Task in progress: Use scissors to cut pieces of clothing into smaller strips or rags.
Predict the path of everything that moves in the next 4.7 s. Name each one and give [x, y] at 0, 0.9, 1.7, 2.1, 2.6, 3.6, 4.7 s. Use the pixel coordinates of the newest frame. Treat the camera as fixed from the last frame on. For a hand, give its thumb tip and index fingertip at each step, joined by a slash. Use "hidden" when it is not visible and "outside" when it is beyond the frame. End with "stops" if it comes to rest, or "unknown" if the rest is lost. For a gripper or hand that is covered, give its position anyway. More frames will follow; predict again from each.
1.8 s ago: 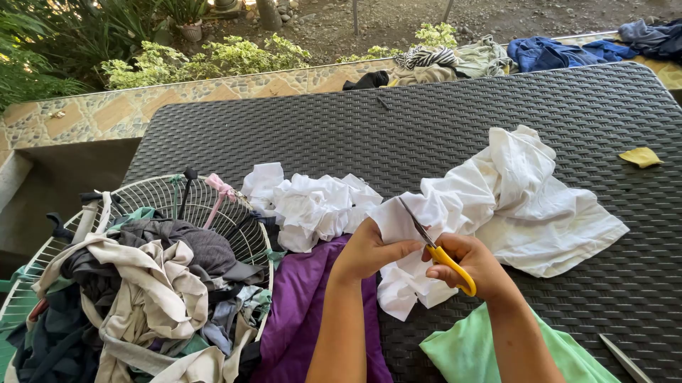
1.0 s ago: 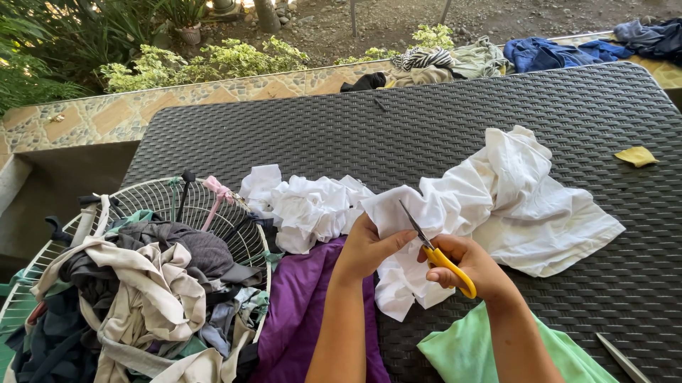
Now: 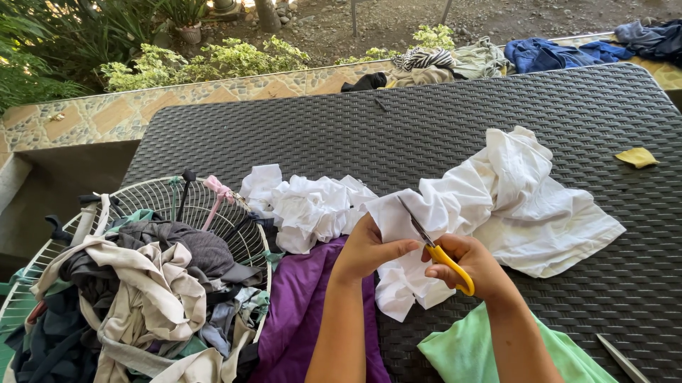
left hand: [413, 246]/[412, 218] [410, 238]/[405, 210] [380, 208]/[387, 193] [402, 225]/[399, 211] [405, 235]/[403, 212] [407, 240]/[405, 224] [399, 236]/[398, 209]
right hand: [426, 274]/[426, 260] [428, 274]/[423, 258] [435, 284]/[435, 271] [434, 277]/[433, 265] [434, 282]/[427, 263] [430, 277]/[429, 262] [434, 284]/[431, 267]

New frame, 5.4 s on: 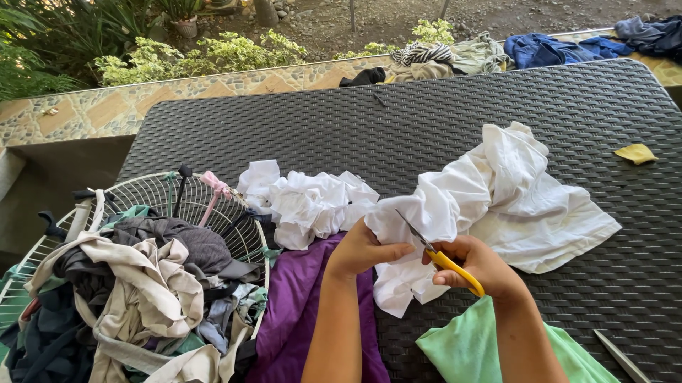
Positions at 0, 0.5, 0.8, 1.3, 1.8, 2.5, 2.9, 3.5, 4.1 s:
yellow-handled scissors: [436, 254] [438, 255] [436, 255] [432, 252] [433, 251] [431, 253] [435, 252] [433, 250] [438, 236]
left hand: [407, 252]/[409, 214] [397, 229]/[397, 202] [401, 236]/[400, 203] [402, 237]/[399, 198] [401, 229]/[396, 196] [402, 246]/[403, 205] [407, 253]/[409, 206] [416, 263]/[423, 215] [418, 277]/[410, 255]
right hand: [436, 285]/[428, 262] [437, 286]/[433, 267] [432, 284]/[430, 264] [429, 281]/[423, 259] [429, 279]/[423, 260] [430, 283]/[422, 259] [431, 281]/[425, 260] [431, 279]/[422, 256] [436, 239]/[438, 216]

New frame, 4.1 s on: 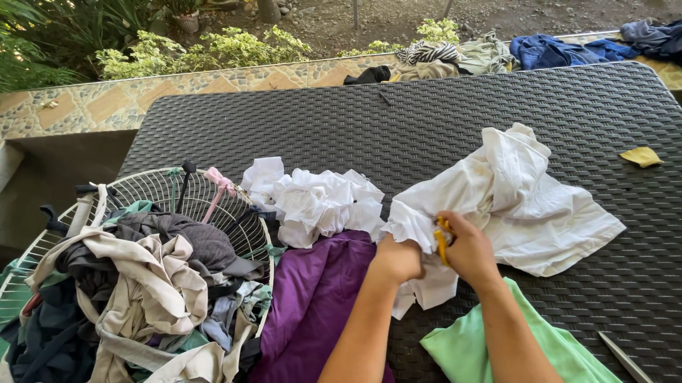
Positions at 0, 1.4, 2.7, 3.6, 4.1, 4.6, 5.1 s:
yellow-handled scissors: [440, 234] [535, 210] [453, 239] [462, 238] [440, 248] [480, 237] [513, 218]
white shirt: [503, 200] [520, 190] [527, 202] [527, 202] [527, 202] [527, 202] [553, 182]
purple shirt: [317, 306] [317, 306] [317, 306] [419, 316] [427, 313] [448, 297] [494, 262]
small bunch of white fabric pieces: [424, 287] [391, 263] [354, 212] hidden hidden hidden hidden
left hand: [419, 274]/[411, 253] [395, 261]/[394, 237] [335, 187]/[331, 187] [360, 194]/[373, 193] [424, 208]/[423, 201] [462, 193]/[460, 185] [495, 177]/[492, 163]
right hand: [438, 237]/[440, 214] [511, 206]/[520, 199] [437, 257]/[438, 235] [448, 275]/[432, 242] [423, 275]/[416, 227] [472, 250]/[451, 217] [507, 237]/[518, 193]

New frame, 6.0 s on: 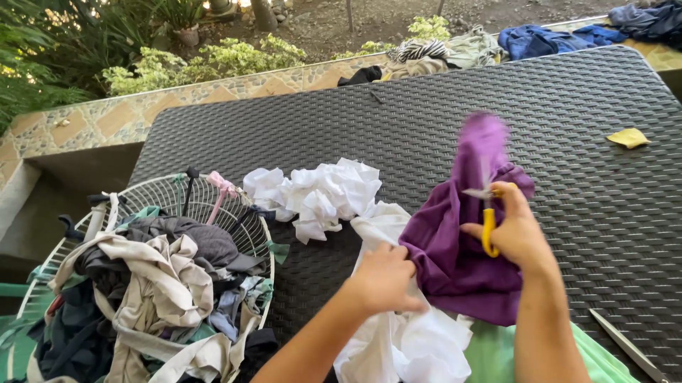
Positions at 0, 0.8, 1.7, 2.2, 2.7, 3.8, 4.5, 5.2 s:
yellow-handled scissors: [488, 213] [465, 214] [556, 202] [545, 199] [460, 248] [627, 214] [487, 218] [604, 215]
white shirt: [396, 321] [373, 330] stops
purple shirt: [464, 239] [419, 258] [400, 218] [412, 228] [386, 227] [440, 244] [428, 229] [451, 224]
left hand: [412, 306]/[403, 279] [374, 174]/[375, 163] [290, 195]/[297, 177] [416, 250]/[416, 239] [433, 257]/[432, 241] [406, 274]/[403, 230] [381, 219]/[393, 193] [386, 227]/[391, 213]
right hand: [465, 229]/[492, 188] [441, 230]/[452, 203] [519, 200]/[550, 186] [511, 207]/[528, 187] [442, 264]/[429, 225] [591, 197]/[609, 200] [464, 226]/[472, 203] [565, 207]/[570, 203]

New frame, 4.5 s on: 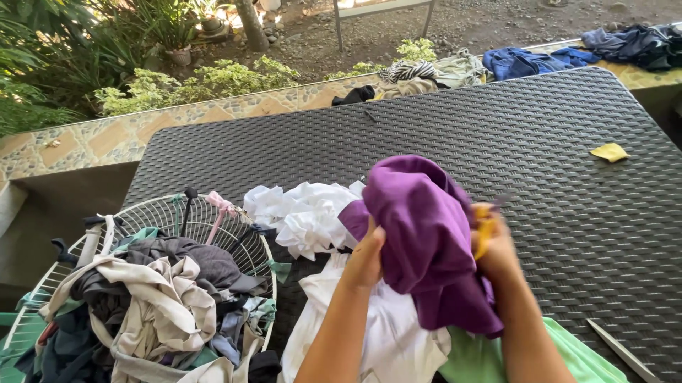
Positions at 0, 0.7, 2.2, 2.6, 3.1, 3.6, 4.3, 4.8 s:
yellow-handled scissors: [483, 226] [594, 220] [510, 220] [503, 226] [447, 229] [505, 237] [485, 225] [513, 219]
purple shirt: [428, 236] [450, 231] [372, 260] [363, 255] [341, 256] [356, 246] [367, 231] [366, 222]
left hand: [382, 227]/[393, 201] [385, 235]/[389, 221] [323, 210]/[295, 196] [435, 290]/[435, 276] [419, 222]/[414, 214] [449, 254]/[451, 236] [387, 194]/[396, 185] [352, 200]/[370, 196]
right hand: [460, 233]/[468, 211] [558, 213]/[562, 210] [486, 225]/[504, 200] [487, 233]/[496, 215] [440, 234]/[456, 213] [466, 252]/[477, 224] [464, 231]/[473, 213] [480, 217]/[497, 205]

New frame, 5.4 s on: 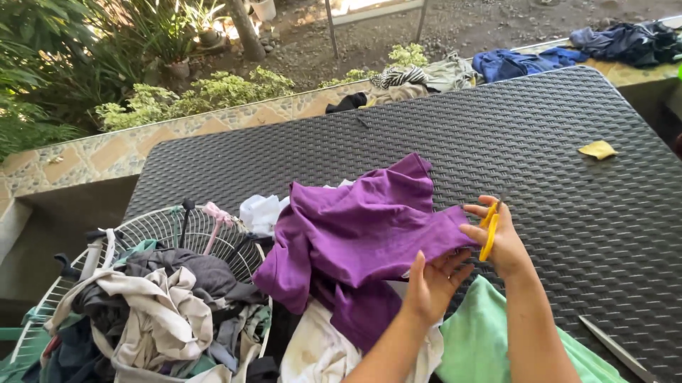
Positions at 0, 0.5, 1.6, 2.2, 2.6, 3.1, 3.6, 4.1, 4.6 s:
yellow-handled scissors: [492, 223] [477, 191] [445, 261] [435, 256] [436, 251] stops
purple shirt: [357, 239] [354, 240] [347, 240] [340, 240] [341, 236] stops
left hand: [432, 261]/[459, 248] [431, 251]/[446, 254] [385, 216]/[394, 208] [393, 218]/[394, 214] [409, 219]/[408, 209] [401, 211]/[405, 209] [405, 212]/[410, 213] [407, 215]/[413, 215] [412, 218]/[417, 214]
right hand: [464, 227]/[481, 198] [466, 192]/[477, 178] [439, 280]/[440, 256] [427, 279]/[427, 257] [428, 272]/[428, 251] [423, 269]/[422, 249] stops

